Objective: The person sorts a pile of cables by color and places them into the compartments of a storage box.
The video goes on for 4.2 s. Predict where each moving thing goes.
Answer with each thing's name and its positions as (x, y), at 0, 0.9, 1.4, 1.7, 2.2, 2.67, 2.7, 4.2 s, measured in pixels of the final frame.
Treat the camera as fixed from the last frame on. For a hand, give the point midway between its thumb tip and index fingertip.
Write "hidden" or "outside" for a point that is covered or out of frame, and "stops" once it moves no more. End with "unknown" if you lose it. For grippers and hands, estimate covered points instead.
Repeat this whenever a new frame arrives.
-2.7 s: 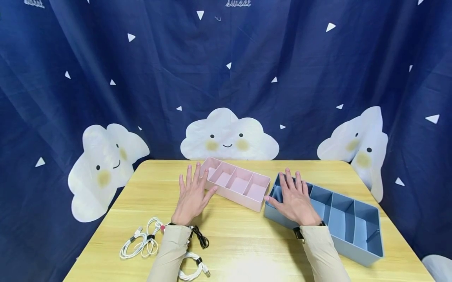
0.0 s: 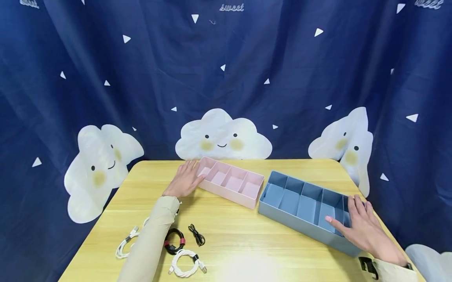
pink storage box: (228, 183) (229, 182) (229, 182) (229, 183) (228, 184) (225, 184) (225, 184) (210, 187)
blue storage box: (314, 211) (314, 211) (313, 209) (311, 208) (306, 205) (303, 202) (303, 202) (287, 195)
left hand: (200, 169) (201, 172) (201, 172) (201, 173) (199, 174) (196, 175) (196, 175) (181, 183)
right hand: (341, 207) (355, 221) (353, 219) (350, 218) (345, 215) (341, 211) (341, 211) (322, 197)

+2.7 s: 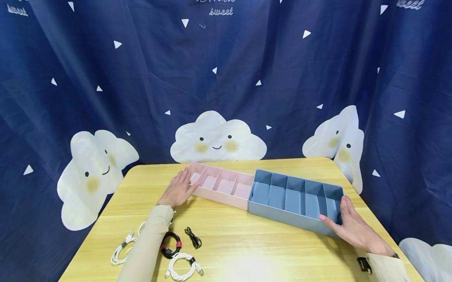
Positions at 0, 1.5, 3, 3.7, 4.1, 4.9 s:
pink storage box: (220, 186) (205, 189) (189, 195) (186, 196) stops
blue storage box: (297, 201) (281, 194) hidden hidden (261, 191) (261, 191)
left hand: (191, 178) (176, 186) (160, 196) (156, 197) stops
right hand: (334, 208) (315, 195) unknown

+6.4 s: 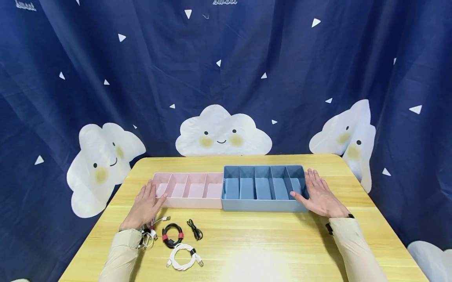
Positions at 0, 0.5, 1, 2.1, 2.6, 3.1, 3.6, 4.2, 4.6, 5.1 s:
left hand: (157, 191) (157, 190) (154, 189) (146, 202) (142, 205) (137, 208) (132, 214) (134, 226) (136, 230) (137, 233)

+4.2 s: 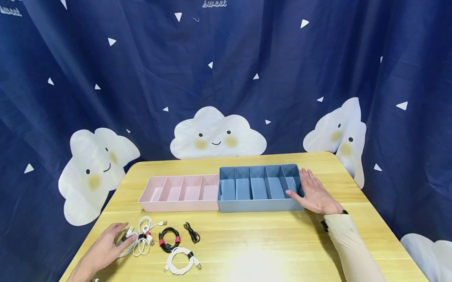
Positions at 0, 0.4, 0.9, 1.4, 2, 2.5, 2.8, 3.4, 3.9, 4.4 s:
left hand: (129, 232) (131, 235) (133, 238) (132, 240) (130, 239) (127, 237) stops

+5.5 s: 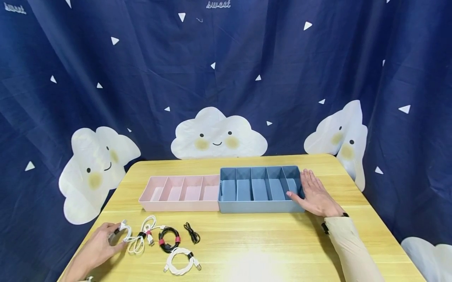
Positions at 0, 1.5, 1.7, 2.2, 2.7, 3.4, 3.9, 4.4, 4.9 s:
coiled white cable with dark tie: (121, 233) (125, 224) (127, 221) (132, 216) (138, 211) (146, 203) (152, 200) (158, 197) (163, 197)
left hand: (121, 235) (125, 224) (127, 222) (132, 217) (138, 210) (146, 201) (151, 199) (157, 197) (161, 196)

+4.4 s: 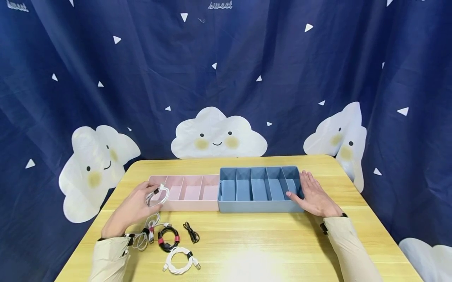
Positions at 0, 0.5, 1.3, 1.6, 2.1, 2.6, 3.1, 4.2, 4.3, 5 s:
coiled white cable with dark tie: (158, 196) (163, 196) (170, 194) (174, 191) (179, 190) (184, 188) (190, 185) (204, 184) (206, 184) (213, 184)
left hand: (157, 196) (161, 195) (168, 192) (173, 190) (178, 189) (185, 187) (191, 185) (205, 184) (206, 183) (213, 184)

